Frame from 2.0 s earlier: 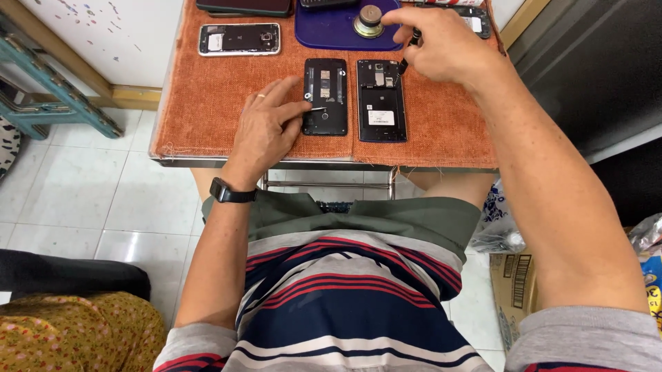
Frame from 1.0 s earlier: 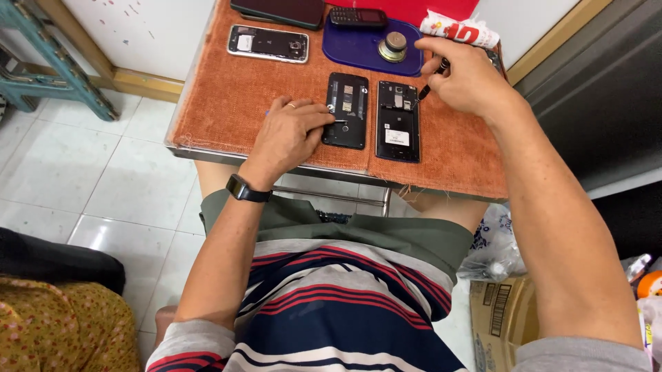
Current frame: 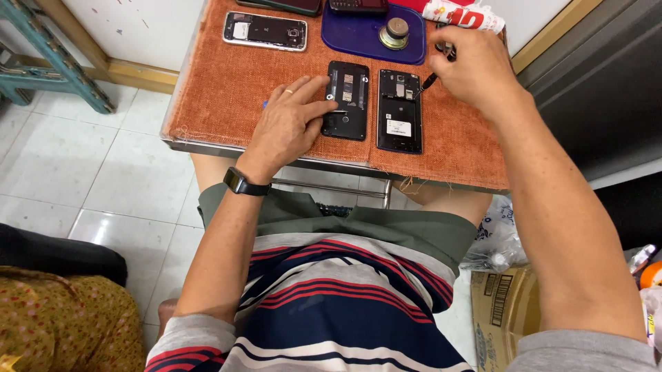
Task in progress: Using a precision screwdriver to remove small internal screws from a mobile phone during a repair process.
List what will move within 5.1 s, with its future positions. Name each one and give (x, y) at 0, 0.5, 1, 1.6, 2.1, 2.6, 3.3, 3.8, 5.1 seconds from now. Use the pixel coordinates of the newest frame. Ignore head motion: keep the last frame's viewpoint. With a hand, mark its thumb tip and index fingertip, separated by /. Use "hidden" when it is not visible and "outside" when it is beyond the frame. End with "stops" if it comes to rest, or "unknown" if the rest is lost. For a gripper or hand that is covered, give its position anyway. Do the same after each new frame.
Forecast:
right hand: (434, 57)/(428, 43) (434, 67)/(424, 30) (433, 57)/(427, 53) (438, 68)/(422, 15) (428, 61)/(419, 34) (423, 62)/(421, 29) (431, 67)/(421, 25) (433, 64)/(420, 28) (438, 55)/(427, 45)

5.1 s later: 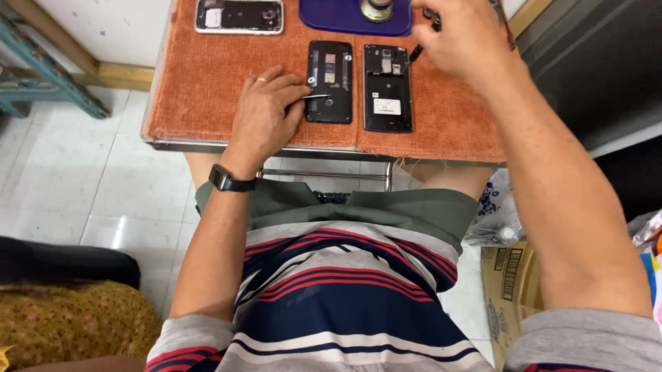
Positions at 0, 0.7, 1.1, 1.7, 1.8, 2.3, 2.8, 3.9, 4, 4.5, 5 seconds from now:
right hand: (419, 23)/(406, 12) (422, 32)/(392, 5) (414, 29)/outside (410, 30)/(392, 3) (406, 25)/(405, 19) (422, 35)/outside (403, 28)/(407, 20) (408, 39)/outside (407, 28)/(402, 5) (401, 28)/(403, 13) (407, 28)/(407, 1)

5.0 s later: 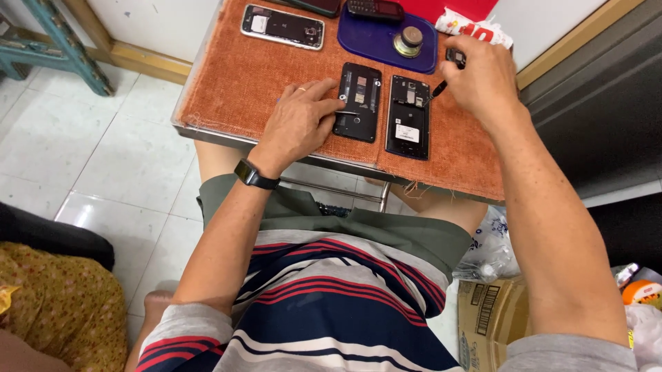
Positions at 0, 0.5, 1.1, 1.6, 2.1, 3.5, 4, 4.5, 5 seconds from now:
black precision screwdriver: (446, 79) (445, 78) (459, 69) (456, 82) (460, 80) (459, 82) (451, 83) (453, 82) (468, 98)
left hand: (331, 114)/(341, 107) (332, 112)/(341, 107) (333, 97)/(333, 85) (331, 97)/(331, 87) (332, 98)/(333, 86) (329, 91)/(329, 85) (326, 90)/(328, 81) (323, 86)/(326, 81) (321, 95)/(329, 84)
right hand: (440, 67)/(443, 44) (450, 68)/(432, 43) (433, 68)/(442, 37) (444, 74)/(456, 72) (450, 81)/(456, 60) (456, 92)/(458, 51) (454, 87)/(446, 56) (452, 92)/(448, 48) (485, 83)/(481, 90)

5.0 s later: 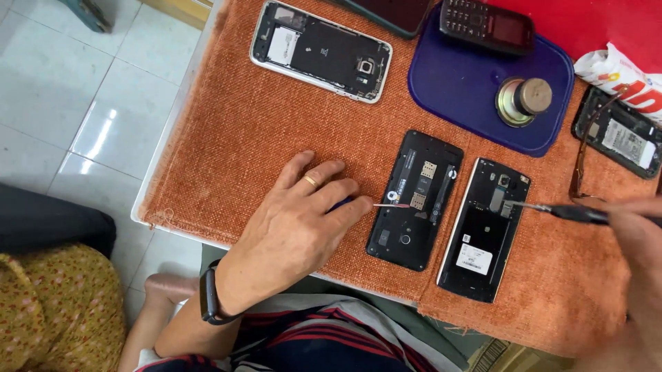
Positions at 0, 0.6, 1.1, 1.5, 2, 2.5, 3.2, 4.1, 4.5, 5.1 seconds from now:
black precision screwdriver: (579, 214) (474, 151) (474, 150) (473, 151) (477, 148) (475, 148) (470, 147) (476, 148) (483, 150) (484, 156)
right hand: (621, 210)/(606, 210) (460, 131)/(496, 91) (456, 132)/(488, 91) (452, 133)/(469, 99) (459, 123)/(485, 97) (457, 126)/(481, 95) (457, 133)/(466, 113) (454, 131)/(476, 148) (476, 130)/(492, 141) (483, 138)/(495, 153)

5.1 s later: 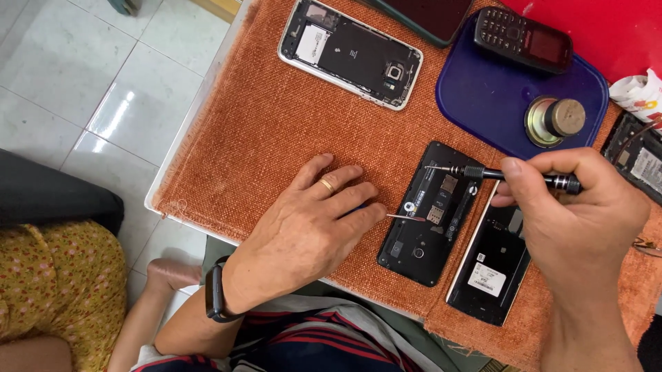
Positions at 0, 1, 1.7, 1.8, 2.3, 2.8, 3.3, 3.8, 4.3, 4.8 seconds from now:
black precision screwdriver: (507, 176) (478, 165) (470, 163) (484, 152) (489, 163) (492, 165) (494, 167) hidden hidden hidden
right hand: (507, 157)/(520, 174) (482, 164)/(457, 141) (449, 156)/(425, 128) (451, 131)/(451, 121) (457, 148)/(440, 111) (478, 158)/(428, 114) (470, 137)/(438, 113) (464, 122)/(461, 112) (447, 160)/(433, 119) (480, 148)/(473, 148)

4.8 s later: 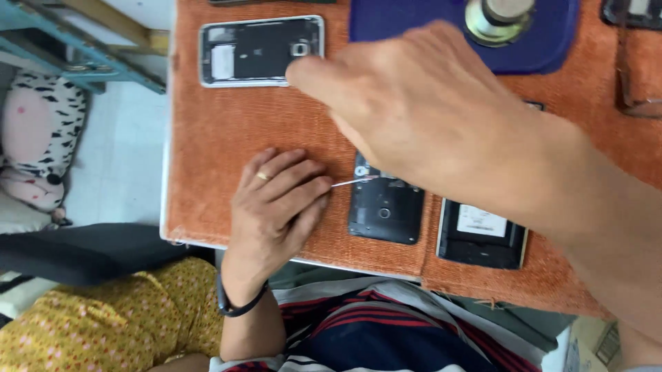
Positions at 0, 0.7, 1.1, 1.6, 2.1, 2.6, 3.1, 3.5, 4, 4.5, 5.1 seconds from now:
black precision screwdriver: hidden hidden hidden hidden hidden hidden hidden hidden hidden (359, 112) (357, 93)
left hand: (329, 195)/(330, 184) (324, 197)/(328, 183) (327, 198)/(330, 184) (330, 194)/(334, 183) (326, 194)/(329, 185) (323, 198)/(328, 185) (328, 196)/(331, 184) (330, 194)/(333, 183) (329, 192)/(331, 183) (325, 195)/(327, 183) (316, 202)/(319, 184)
right hand: (357, 92)/(335, 98) (344, 111)/(271, 85) (335, 105)/(292, 66) (352, 81)/(326, 73) (348, 98)/(281, 86) (352, 107)/(282, 93) (337, 95)/(324, 94) (348, 98)/(319, 96) (344, 99)/(280, 102) (348, 103)/(282, 89) (346, 85)/(293, 72)

